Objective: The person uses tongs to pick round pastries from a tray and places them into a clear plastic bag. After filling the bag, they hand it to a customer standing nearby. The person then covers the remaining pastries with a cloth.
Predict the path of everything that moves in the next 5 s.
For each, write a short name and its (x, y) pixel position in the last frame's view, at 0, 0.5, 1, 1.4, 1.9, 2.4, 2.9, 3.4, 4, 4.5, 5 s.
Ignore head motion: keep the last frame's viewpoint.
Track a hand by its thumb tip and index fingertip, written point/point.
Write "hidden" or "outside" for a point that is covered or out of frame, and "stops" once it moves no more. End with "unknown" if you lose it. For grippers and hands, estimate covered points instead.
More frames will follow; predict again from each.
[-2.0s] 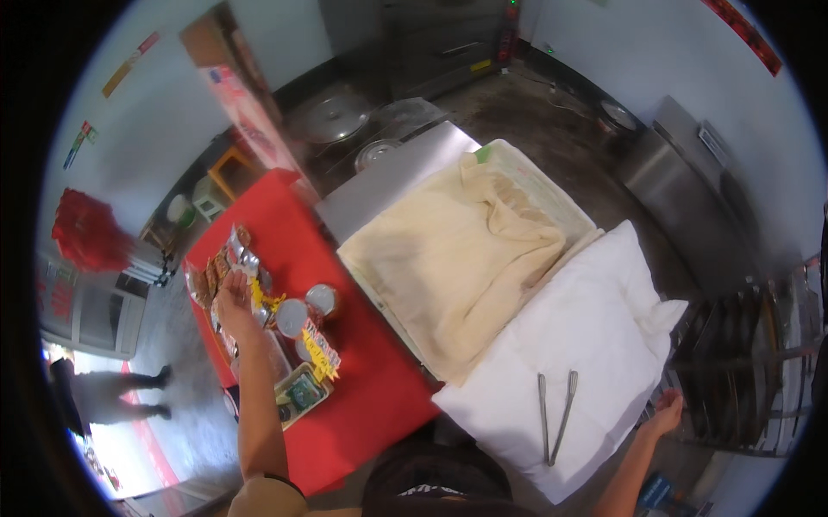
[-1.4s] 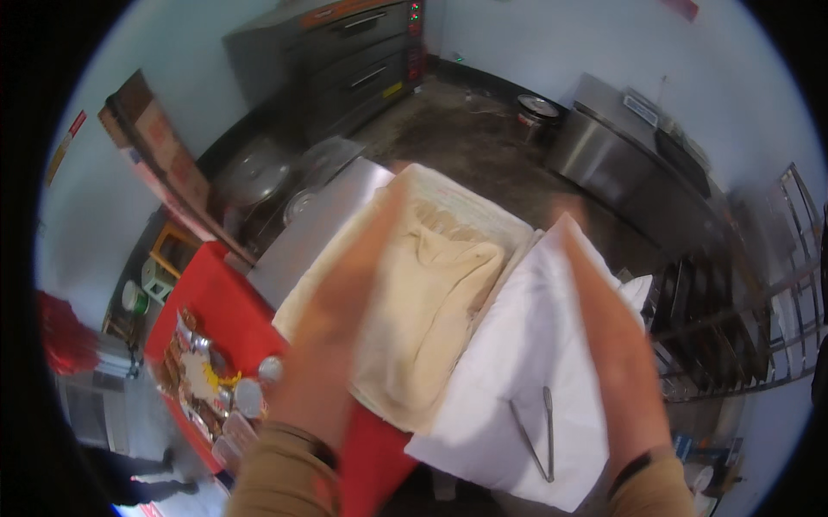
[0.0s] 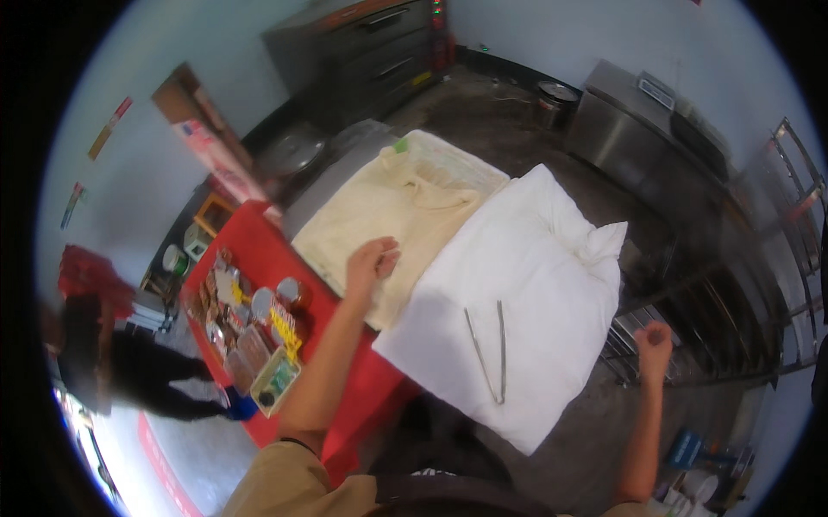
metal tongs: (490, 353) (490, 353) (490, 353) (490, 353) (490, 353) (490, 353) (490, 353) (490, 353) (498, 233) (454, 216) (367, 240)
white quilted cover: (511, 304) (511, 304) (511, 304) (511, 304) (508, 304) (511, 305) (519, 296) (497, 232) (522, 294) (506, 233) (469, 228)
beige liner cloth: hidden hidden hidden hidden hidden hidden hidden (508, 275) (501, 276) (495, 278) (515, 251)
left hand: (378, 245)/(390, 242) outside/(650, 495) (535, 484)/(596, 470) (517, 456)/(521, 430) (380, 341)/(393, 333) (415, 363)/(417, 354) (421, 330)/(447, 335) (432, 265)/(455, 286) (503, 235)/(492, 208) (471, 216)/(469, 204) (376, 241)/(379, 222)
right hand: (641, 332)/(648, 326) (621, 421)/(601, 405) (598, 465)/(603, 438) (667, 474)/(665, 445) (561, 401)/(533, 399) (544, 419)/(541, 415) (573, 383)/(559, 380) (593, 213)/(585, 215) (609, 332)/(588, 333) (583, 178)/(562, 183) (486, 280)/(492, 264)

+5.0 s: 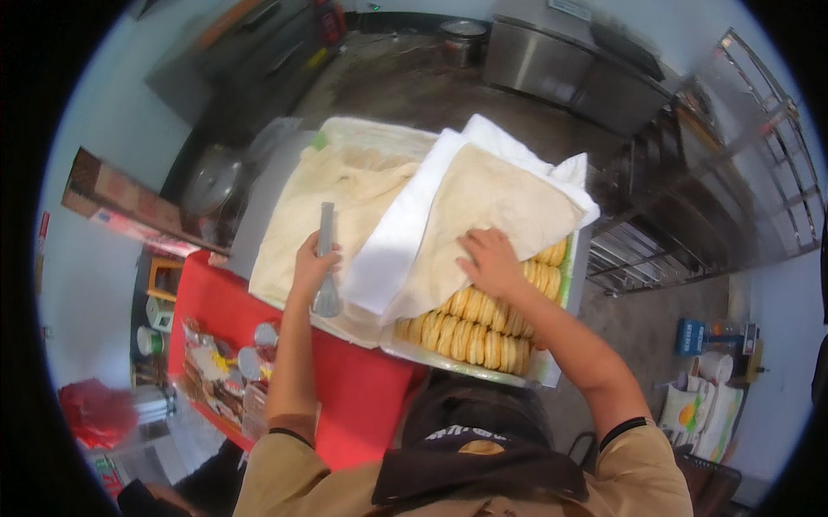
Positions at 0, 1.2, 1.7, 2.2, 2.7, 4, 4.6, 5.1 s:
metal tongs: (326, 258) (493, 383) (518, 359) (526, 327) (532, 325) (524, 324) (523, 337) (523, 337)
cream tray cloth: (317, 226) (317, 226) (317, 226) (317, 226) (313, 242) (329, 205) (314, 206) (314, 206)
left hand: (336, 256)/(331, 234) (524, 408)/(551, 377) (441, 379)/(438, 368) (392, 329)/(366, 310) (382, 315)/(377, 308) (315, 228)/(299, 219) (347, 327)/(342, 315) (386, 413)/(380, 398)
right hand: (464, 259)/(464, 240) (515, 406)/(529, 396) (522, 395)/(536, 382) (528, 366)/(545, 343) (533, 365)/(549, 355) (507, 355)/(523, 346) (556, 402)/(556, 402) (510, 369)/(509, 369)

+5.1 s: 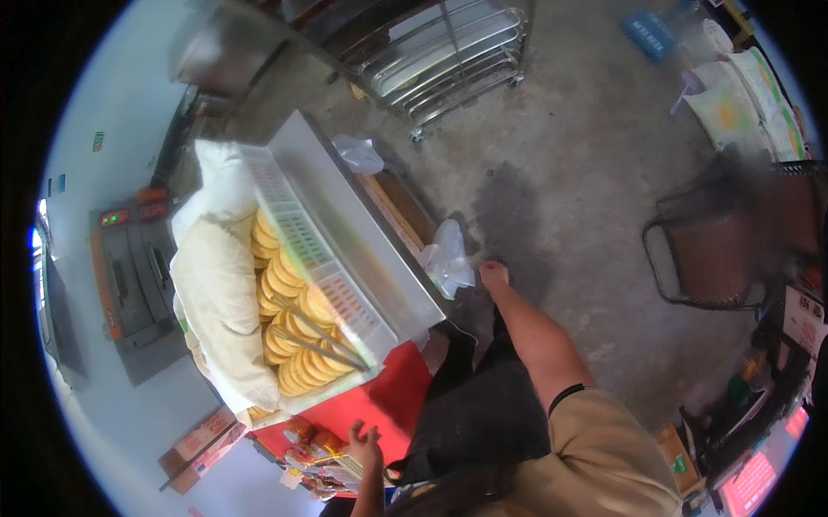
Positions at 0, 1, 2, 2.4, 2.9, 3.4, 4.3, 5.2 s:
clear plastic bag: (449, 258) (517, 269) (676, 420) (787, 310) (604, 216) (449, 330) (310, 416) (286, 432)
crumpled clear plastic bag: hidden (454, 243) (568, 306) (388, 379) (341, 430) (327, 448) stops
left hand: (372, 429)/(361, 421) (411, 425)/(410, 419) (561, 294)/(577, 296) (373, 387)/(381, 389) (368, 422)/(366, 422) (268, 408)/(273, 404) (288, 423)/(284, 416) (240, 418)/(243, 411)
right hand: (479, 266)/(482, 264) (563, 275)/(567, 274) (715, 472)/(708, 467) (765, 330)/(762, 315) (596, 240)/(593, 201) (447, 352)/(448, 330) (313, 408)/(314, 395) (281, 420)/(288, 416)

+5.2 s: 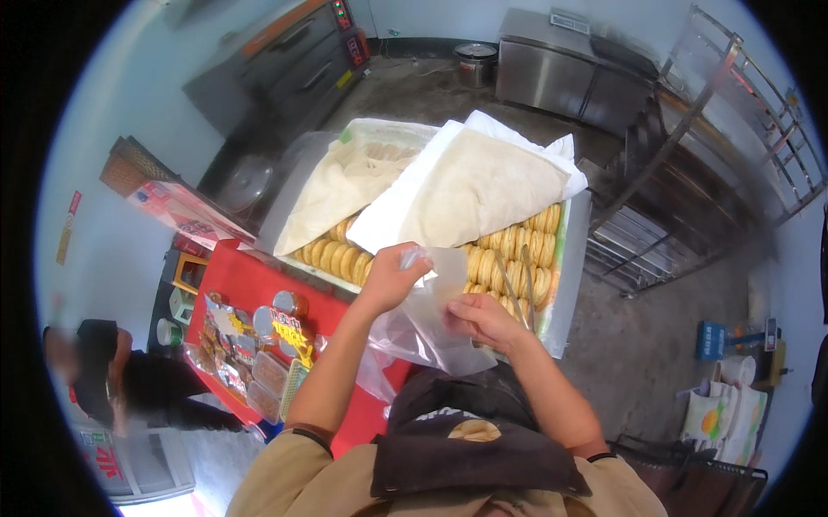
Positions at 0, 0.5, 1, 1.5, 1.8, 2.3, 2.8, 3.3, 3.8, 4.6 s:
metal tongs: (516, 288) (516, 288) (516, 288) (516, 288) (516, 288) (516, 283) (541, 279) (540, 264) (544, 260) (532, 258)
white quilted cover: (433, 168) (433, 168) (433, 168) (433, 168) (433, 168) (428, 168) (436, 158) (440, 153) (438, 154) (428, 157)
clear plastic bag: (431, 314) (457, 289) (482, 309) (499, 271) (407, 330) (435, 333) (438, 278) (431, 265) (435, 267) (434, 273)
left hand: (426, 263)/(423, 262) (466, 307)/(469, 306) (437, 278)/(440, 283) (390, 261)/(391, 242) (354, 321)/(347, 302) (441, 283)/(447, 264) (431, 220)/(441, 205) (418, 211)/(437, 199) (418, 211)/(436, 200) (421, 226)/(434, 212)
right hand: (454, 304)/(445, 308) (464, 285)/(477, 305) (530, 322)/(542, 303) (542, 294)/(552, 268) (534, 315)/(556, 288) (515, 317)/(535, 302) (538, 308)/(557, 303) (547, 292)/(560, 295) (549, 284)/(568, 287) (540, 269)/(553, 276)

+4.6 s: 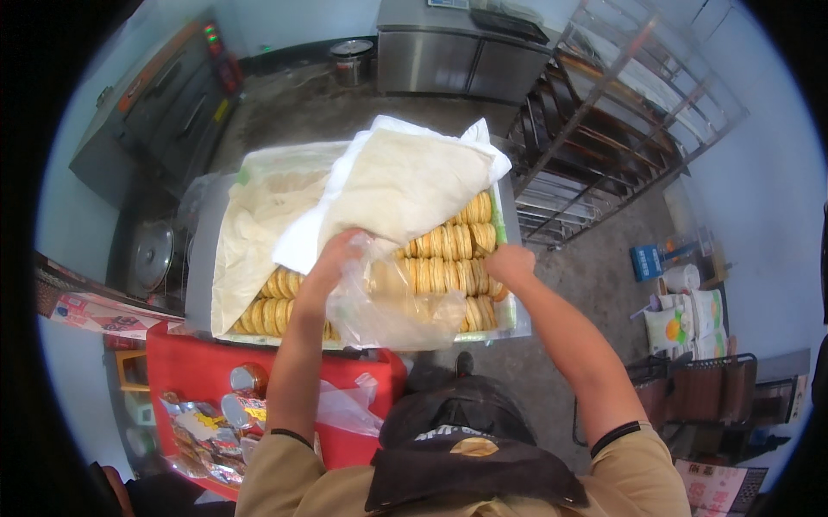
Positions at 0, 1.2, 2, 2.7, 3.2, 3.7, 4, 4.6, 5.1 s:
metal tongs: (483, 252) (582, 324) (590, 288) (473, 272) (490, 270) (537, 324) (590, 297) (499, 385) (163, 419)
white quilted cover: (349, 174) (348, 192) stops
clear plastic bag: (392, 297) (441, 305) (459, 316) (447, 327) (435, 324) (450, 313) (446, 306) (451, 341) (442, 340)
round golden pastries: (483, 239) (461, 287) (455, 308) (442, 312) (434, 310) (452, 305) (457, 302) (419, 333) (404, 331)
left hand: (364, 254)/(371, 233) (451, 252)/(441, 266) (423, 326)/(424, 294) (422, 356)/(423, 319) (399, 347)/(399, 317) (422, 339)/(414, 296) (402, 340)/(378, 295) (437, 362)/(436, 338) (437, 373)/(441, 358)
right hand: (492, 260)/(505, 262) (506, 336)/(510, 315) (553, 298)/(555, 288) (489, 276)/(508, 269) (517, 289)/(520, 285) (512, 345)/(512, 342) (519, 315)/(524, 309) (557, 343)/(561, 350) (391, 312)/(395, 311)

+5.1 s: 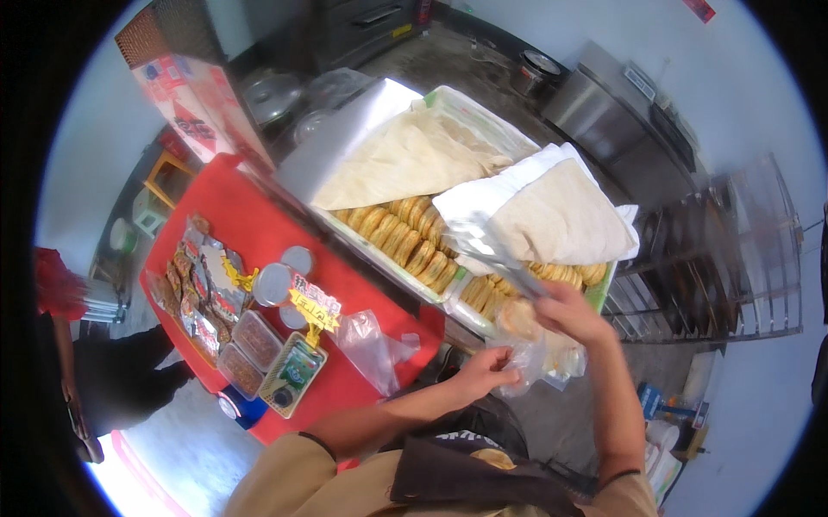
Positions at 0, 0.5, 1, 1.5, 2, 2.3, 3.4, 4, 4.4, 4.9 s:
metal tongs: (495, 258) (499, 168) (484, 233) (478, 216) (467, 211) (471, 209) (484, 203) (489, 183) (575, 288) (555, 344)
white quilted cover: (511, 190) (535, 178) (526, 193) stops
beige liner cloth: (556, 220) (576, 217) (549, 228) stops
clear plastic bag: (537, 349) (507, 336) (523, 336) (522, 338) (517, 334) (516, 332) (514, 323) (517, 313) (520, 292) (541, 316)
round golden pastries: (524, 323) (518, 317) (522, 319) (526, 330) (526, 330) (524, 328) (525, 322) (537, 313) (540, 319) (544, 328)
round golden pastries: hidden (456, 238) (456, 238) (456, 238) (456, 238) (456, 238) (462, 228) (451, 195) (542, 272) (519, 324)
left hand: (516, 372)/(523, 362) (471, 350)/(477, 339) (493, 352)/(500, 336) (499, 354)/(503, 335) (497, 342)/(500, 329) (493, 341)/(496, 330) (490, 323)/(490, 316) (490, 311)/(486, 293) (494, 297)/(498, 264) (536, 330)/(554, 300)
right hand: (535, 302)/(524, 302) (486, 202)/(489, 204) (511, 254)/(509, 222) (501, 220)/(481, 191) (492, 221)/(475, 195) (487, 221)/(463, 197) (507, 207)/(492, 191) (522, 187)/(509, 175) (608, 310)/(579, 317) (575, 367)/(558, 380)

